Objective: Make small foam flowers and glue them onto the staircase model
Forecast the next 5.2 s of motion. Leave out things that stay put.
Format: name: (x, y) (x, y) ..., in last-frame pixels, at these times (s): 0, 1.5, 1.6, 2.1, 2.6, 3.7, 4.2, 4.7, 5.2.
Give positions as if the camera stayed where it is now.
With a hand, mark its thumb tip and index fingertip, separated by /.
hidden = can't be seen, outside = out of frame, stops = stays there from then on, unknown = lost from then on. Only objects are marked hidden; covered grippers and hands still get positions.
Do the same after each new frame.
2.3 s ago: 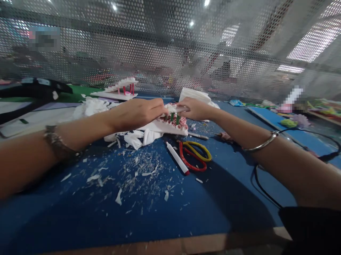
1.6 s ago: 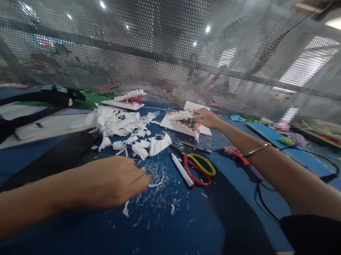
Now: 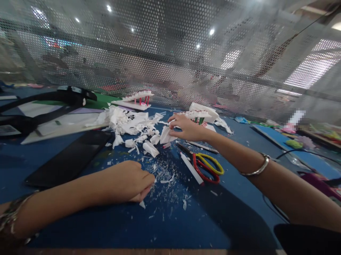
thin white tissue-like sheet: (167, 135) (214, 143) (213, 144) (180, 201) (168, 196) (165, 195) (167, 195) (168, 195) (163, 165)
left hand: (143, 184)/(141, 190) (198, 179)/(199, 180) (194, 173)/(196, 175) (162, 173)/(157, 174) (164, 213)/(152, 222) (157, 199)/(148, 209) (146, 184)/(144, 195) (162, 196)/(165, 196) (146, 146)/(151, 155)
right hand: (169, 134)/(169, 134) (218, 143)/(221, 145) (218, 143)/(220, 146) (195, 190)/(189, 188) (174, 195)/(179, 195) (175, 202)/(177, 208) (178, 197)/(178, 204) (181, 193)/(179, 196) (183, 172)/(187, 180)

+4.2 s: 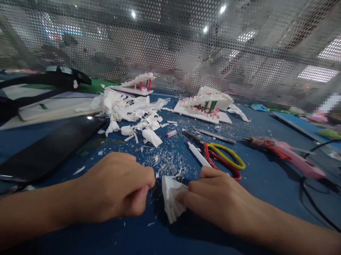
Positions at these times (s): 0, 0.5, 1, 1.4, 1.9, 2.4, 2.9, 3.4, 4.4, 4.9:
thin white tissue-like sheet: (173, 198) (174, 201) (167, 154) (156, 157) (150, 166) (163, 119) (160, 160) (154, 200) (143, 198) (136, 200)
left hand: (143, 183)/(140, 198) (164, 202)/(168, 201) (142, 131)/(150, 144) (144, 129)/(144, 146) (143, 137)/(150, 148) (149, 147)/(150, 160) (151, 161)/(146, 162) (130, 216)/(134, 215) (135, 204)/(133, 207) (129, 199)/(129, 198)
right hand: (187, 201)/(186, 208) (194, 198)/(190, 200) (194, 167)/(198, 177) (213, 147)/(203, 145) (146, 134)/(148, 140) (198, 106)/(198, 108) (169, 165)/(161, 161) (164, 213)/(167, 204) (150, 211)/(150, 219) (145, 216)/(145, 212)

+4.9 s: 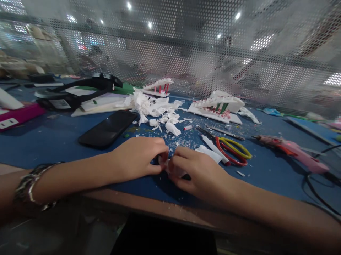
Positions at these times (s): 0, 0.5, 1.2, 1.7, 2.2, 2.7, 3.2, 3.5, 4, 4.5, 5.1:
thin white tissue-like sheet: (167, 166) (188, 164) (180, 147) (176, 137) (175, 137) (175, 133) (182, 142) (182, 139) (180, 146) stops
left hand: (162, 164)/(161, 165) (173, 145)/(163, 150) (200, 105)/(190, 101) (180, 163)/(177, 165) (175, 154)/(175, 152) (185, 163)/(181, 160) (189, 144)/(188, 147) (186, 149)/(185, 152) (183, 175)/(181, 178) (182, 172)/(182, 174) (181, 165)/(176, 176)
right hand: (174, 175)/(174, 174) (182, 166)/(180, 168) (204, 106)/(201, 108) (185, 165)/(185, 167) (186, 158)/(186, 160) (186, 159)/(184, 161) (190, 149)/(191, 150) (190, 153)/(190, 147) (193, 180)/(190, 182) (189, 178)/(188, 178) (188, 174)/(189, 177)

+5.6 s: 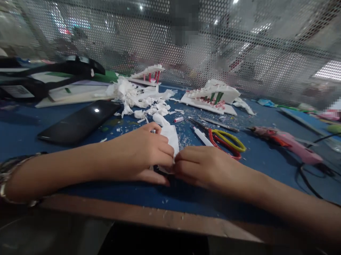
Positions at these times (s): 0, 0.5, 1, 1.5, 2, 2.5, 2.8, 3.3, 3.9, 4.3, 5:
thin white tissue-like sheet: (170, 140) (179, 131) (197, 135) (210, 151) (207, 146) (208, 143) (206, 137) (202, 133) (206, 137) (208, 139) (216, 146)
left hand: (168, 177)/(163, 175) (187, 130)/(181, 130) (202, 117)/(196, 122) (196, 115)/(194, 118) (199, 122)/(196, 126) (204, 125)/(202, 122) (198, 121)/(199, 122) (206, 117)/(201, 117) (207, 114)/(205, 112) (212, 117)/(208, 116) (206, 117)/(199, 122)
right hand: (176, 176)/(175, 176) (189, 126)/(188, 129) (200, 119)/(203, 114) (200, 124)/(194, 120) (201, 123)/(196, 122) (204, 120)/(208, 122) (207, 119)/(204, 115) (209, 113)/(208, 119) (211, 113)/(209, 117) (211, 114)/(215, 118) (210, 123)/(204, 120)

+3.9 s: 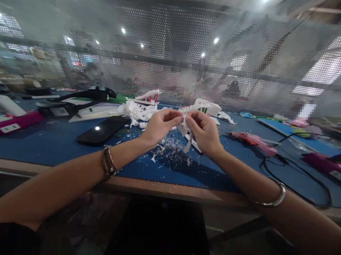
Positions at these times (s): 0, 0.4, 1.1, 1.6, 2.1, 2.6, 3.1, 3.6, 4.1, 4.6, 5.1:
thin white tissue-like sheet: (186, 132) (187, 133) (192, 137) (191, 136) (192, 139) (190, 136) (187, 135) (188, 138) (189, 136) stops
left hand: (185, 119)/(184, 118) (187, 120)/(186, 120) (184, 121)/(181, 124) (184, 126)/(185, 127) (186, 128)/(185, 127) (185, 123)/(186, 123) (186, 122)/(184, 122) (188, 125)/(185, 124) (185, 123)/(183, 124) (185, 126)/(185, 127) (187, 125)/(186, 124)
right hand: (187, 118)/(187, 121) (187, 119)/(189, 121) (187, 123)/(184, 122) (185, 125)/(187, 126) (185, 124)/(188, 127) (186, 122)/(188, 123) (186, 122)/(190, 124) (185, 122)/(192, 125) (187, 125)/(184, 124) (186, 124)/(188, 126) (186, 122)/(190, 124)

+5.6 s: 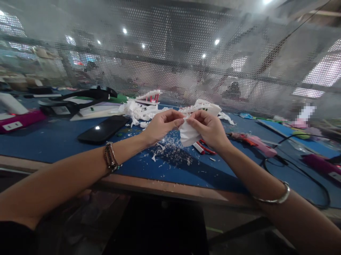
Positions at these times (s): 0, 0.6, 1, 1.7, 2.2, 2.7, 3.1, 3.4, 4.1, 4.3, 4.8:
left hand: (186, 122)/(184, 120) (184, 121)/(184, 121) (184, 122)/(188, 123) (186, 122)/(186, 125) (184, 122)/(188, 123) (184, 122)/(185, 128) (186, 124)/(187, 128) (186, 126)/(188, 125) (184, 121)/(189, 119) (185, 122)/(188, 119) (185, 123)/(186, 123)
right hand: (187, 120)/(192, 123) (186, 121)/(188, 124) (185, 121)/(189, 124) (186, 125)/(183, 119) (186, 124)/(183, 122) (188, 125)/(182, 125) (187, 123)/(187, 126) (188, 123)/(189, 125) stops

